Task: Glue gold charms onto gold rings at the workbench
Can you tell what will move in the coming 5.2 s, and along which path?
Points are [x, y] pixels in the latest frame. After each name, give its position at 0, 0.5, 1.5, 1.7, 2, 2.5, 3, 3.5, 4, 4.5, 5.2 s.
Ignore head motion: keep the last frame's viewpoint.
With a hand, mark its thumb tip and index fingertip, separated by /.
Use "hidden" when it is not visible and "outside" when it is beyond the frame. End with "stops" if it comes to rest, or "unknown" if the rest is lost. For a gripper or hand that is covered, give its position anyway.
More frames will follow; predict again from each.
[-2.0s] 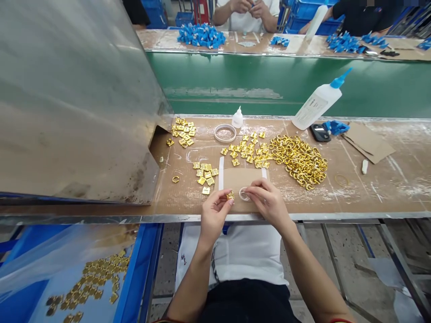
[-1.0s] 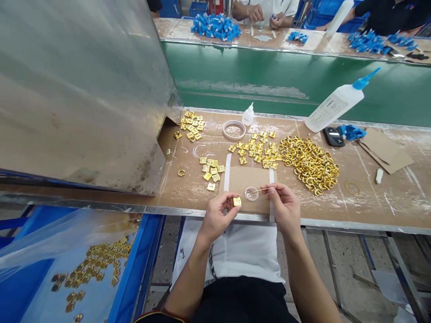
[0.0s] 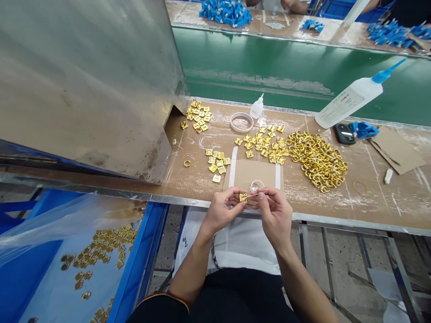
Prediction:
thin glue applicator stick: [253, 196] [251, 195] [249, 195] [248, 195] [249, 195] [249, 196] [249, 196] [253, 194] [258, 184] [265, 186] [251, 196]
right hand: [259, 192]/[255, 193] [254, 194]/[252, 193] [252, 194]/[250, 196] [252, 195]/[250, 196] [251, 195]/[250, 197] [252, 196]/[251, 197] [253, 196]/[251, 198] [259, 195]/[256, 195] [264, 184]/[256, 186] [276, 182]/[271, 185] [258, 194]/[252, 195]

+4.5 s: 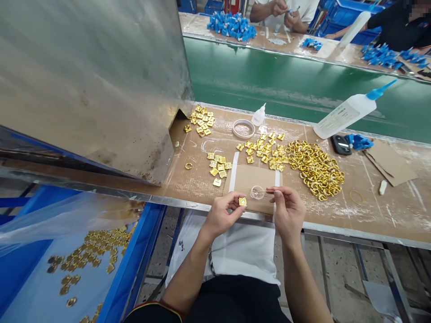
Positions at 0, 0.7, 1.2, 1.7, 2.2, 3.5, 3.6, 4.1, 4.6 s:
thin glue applicator stick: [265, 191] [252, 201] stops
right hand: [277, 188]/[271, 191] [258, 199]/[252, 200] stops

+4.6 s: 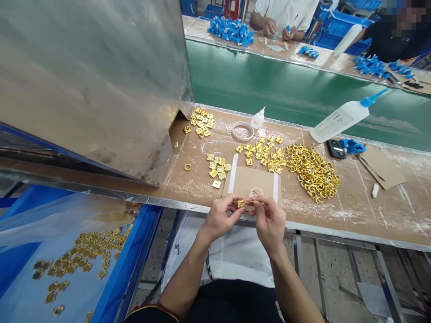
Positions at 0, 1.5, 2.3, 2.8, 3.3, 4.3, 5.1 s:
square gold charm: [241, 204] [240, 203] [166, 242] [88, 283] [54, 290] [250, 218] [237, 211]
thin glue applicator stick: [251, 202] [267, 193] hidden hidden hidden hidden hidden
gold ring: hidden hidden hidden hidden hidden [272, 221] [241, 206]
left hand: [244, 209]/[246, 201] [241, 208]/[243, 201] [190, 237]/[195, 219] [75, 301]/[104, 258] [38, 305]/[72, 263] [254, 230]/[250, 202] [244, 222]/[242, 200]
right hand: [255, 200]/[249, 202] [274, 193]/[268, 194] [139, 270]/[125, 272] unknown

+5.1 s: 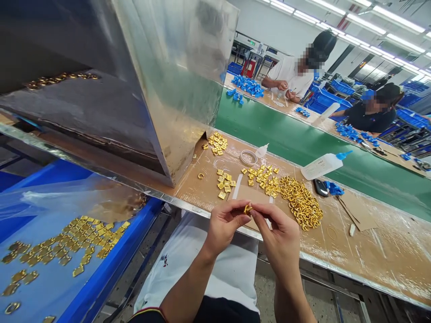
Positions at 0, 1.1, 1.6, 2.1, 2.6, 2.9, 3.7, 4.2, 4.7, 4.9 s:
square gold charm: [246, 210] [245, 212] [258, 225] [254, 218] [249, 213] [245, 217] [235, 215] stops
gold ring: [249, 207] [247, 221] [259, 222] [256, 216] [252, 212] [248, 215] [239, 216] stops
left hand: [252, 217]/[250, 203] [246, 215]/[248, 206] [257, 220]/[261, 218] [260, 223]/[251, 215] [251, 215]/[248, 216] [244, 213]/[247, 218] [234, 208]/[240, 214] [240, 200]/[241, 213] [234, 208]/[239, 216] [234, 207]/[237, 217]
right hand: [252, 210]/[248, 209] [253, 223]/[259, 206] [258, 223]/[254, 225] [257, 220]/[250, 221] [256, 224]/[253, 217] [255, 224]/[250, 217] [243, 223]/[240, 219] [242, 220]/[240, 217] [241, 221]/[240, 220] [240, 221]/[239, 220]

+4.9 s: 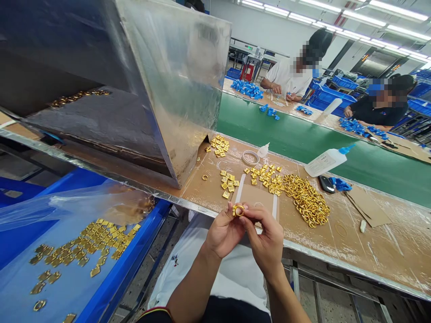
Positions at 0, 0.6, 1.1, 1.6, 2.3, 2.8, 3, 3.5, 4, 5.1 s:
square gold charm: [235, 210] [236, 214] [242, 223] [243, 224] [241, 223] [233, 218] stops
gold ring: [239, 211] [240, 215] [247, 224] [251, 227] [251, 226] [244, 221] stops
left hand: [236, 202]/[240, 212] [236, 205]/[240, 216] [244, 213]/[247, 225] [246, 216]/[244, 226] [246, 215]/[242, 225] [238, 215]/[238, 219] [239, 219]/[239, 221] [237, 211]/[238, 221] [234, 208]/[238, 218] [235, 209]/[238, 217]
right hand: [243, 216]/[241, 215] [245, 218]/[242, 220] [252, 221]/[247, 222] [259, 220]/[249, 225] [264, 222]/[250, 223] [257, 233]/[252, 228] [255, 234]/[251, 230] [251, 231]/[248, 231] [247, 229]/[248, 228] [248, 229]/[244, 227]

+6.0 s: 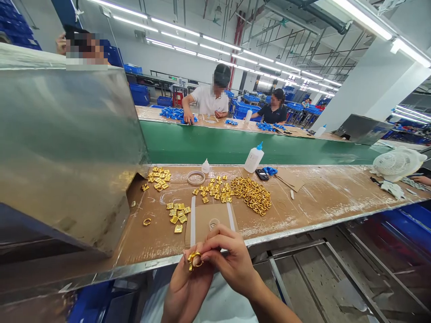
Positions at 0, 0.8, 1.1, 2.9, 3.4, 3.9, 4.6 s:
square gold charm: [191, 260] [195, 257] [194, 259] hidden hidden [218, 220] [226, 207]
gold ring: [197, 260] [200, 257] [199, 258] hidden hidden [222, 220] [230, 206]

